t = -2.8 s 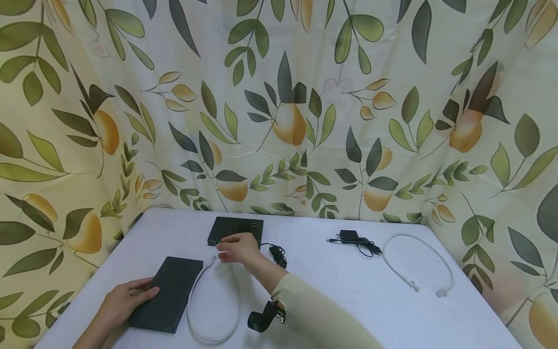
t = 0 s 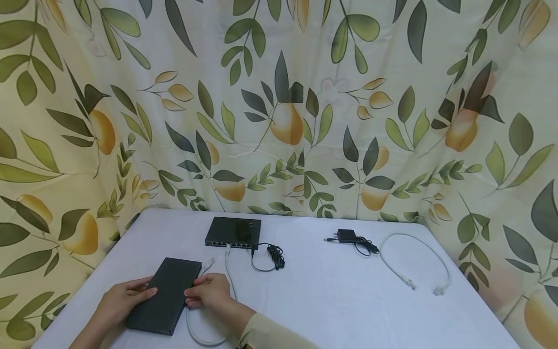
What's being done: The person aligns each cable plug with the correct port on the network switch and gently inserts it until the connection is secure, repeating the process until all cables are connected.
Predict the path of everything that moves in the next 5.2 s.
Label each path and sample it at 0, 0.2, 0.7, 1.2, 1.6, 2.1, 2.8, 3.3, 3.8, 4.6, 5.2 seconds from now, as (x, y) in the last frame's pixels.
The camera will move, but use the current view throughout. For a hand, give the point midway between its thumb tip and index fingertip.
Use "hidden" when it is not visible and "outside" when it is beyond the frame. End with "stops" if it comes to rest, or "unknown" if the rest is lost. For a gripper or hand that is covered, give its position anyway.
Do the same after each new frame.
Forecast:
plain dark network switch: (165, 295) (164, 296) (163, 297) (161, 300) (182, 303) (213, 304) (259, 303) (281, 301) (299, 301) (311, 291) (311, 282)
left hand: (167, 282) (166, 284) (163, 285) (158, 288) (178, 292) (208, 296) (251, 295) (273, 292) (290, 292) (303, 282) (303, 275)
right hand: (199, 287) (199, 288) (199, 288) (198, 288) (219, 293) (250, 295) (292, 294) (313, 293) (328, 294) (341, 285) (340, 277)

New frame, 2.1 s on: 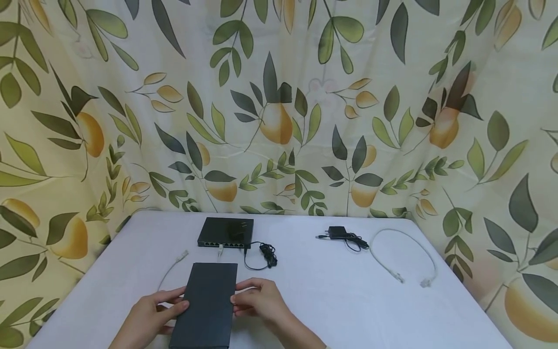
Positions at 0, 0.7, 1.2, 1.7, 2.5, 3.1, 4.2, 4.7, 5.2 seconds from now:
plain dark network switch: (206, 303) (252, 301) (274, 298) (291, 297) (303, 287) (303, 279) (302, 280) (306, 279) (311, 271)
left hand: (201, 296) (243, 293) (266, 289) (282, 289) (296, 279) (296, 272) (299, 250) (295, 254) (294, 259)
right hand: (242, 293) (284, 290) (304, 289) (320, 289) (332, 280) (331, 272) (334, 295) (341, 288) (351, 268)

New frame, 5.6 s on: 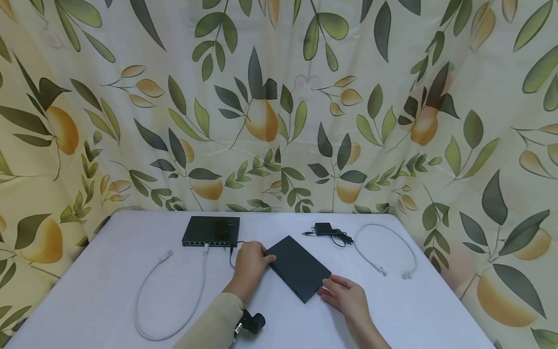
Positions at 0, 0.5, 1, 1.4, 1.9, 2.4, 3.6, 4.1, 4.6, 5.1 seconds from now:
plain dark network switch: (297, 268) (297, 268) (297, 267) (297, 263) (294, 254) (291, 249) (285, 246) stops
left hand: (281, 256) (282, 243) (290, 244) (287, 243) (282, 242) (278, 242) (270, 239) stops
right hand: (338, 277) (333, 281) (333, 280) (335, 270) (331, 253) (326, 244) (320, 242) (316, 241) (318, 239) (328, 231)

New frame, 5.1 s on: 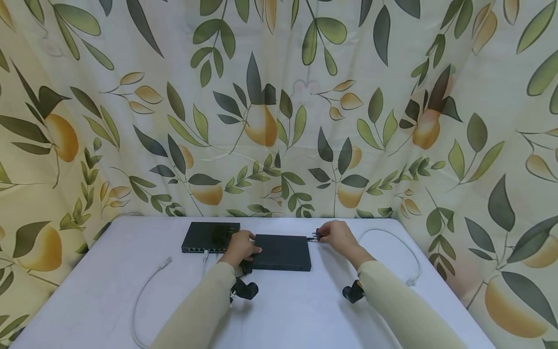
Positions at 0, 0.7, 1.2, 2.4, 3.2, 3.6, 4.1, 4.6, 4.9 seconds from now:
right hand: (329, 237) (330, 238) (322, 238) (323, 233) (328, 226) (329, 233) (328, 246) (327, 256) (327, 261)

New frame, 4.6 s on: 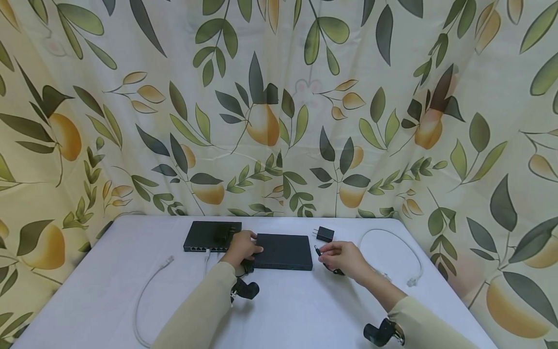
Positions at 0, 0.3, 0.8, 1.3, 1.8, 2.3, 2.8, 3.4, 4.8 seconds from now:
right hand: (329, 255) (328, 261) (322, 271) (319, 275) (317, 279) (315, 278) stops

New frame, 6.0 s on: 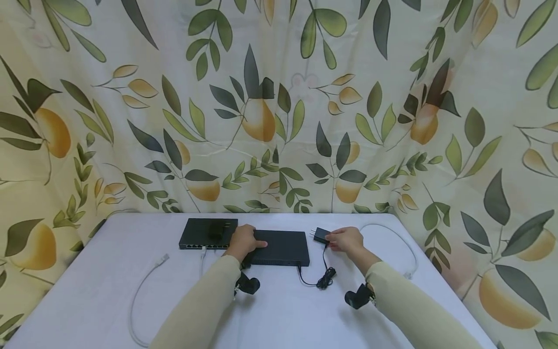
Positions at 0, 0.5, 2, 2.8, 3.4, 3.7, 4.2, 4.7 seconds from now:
black power adapter with cord: (323, 240) (322, 239) (325, 241) (313, 237) (296, 238) (293, 241) (291, 242) (283, 242)
right hand: (338, 236) (339, 237) (342, 239) (326, 234) (311, 237) (308, 241) (307, 240) (301, 239)

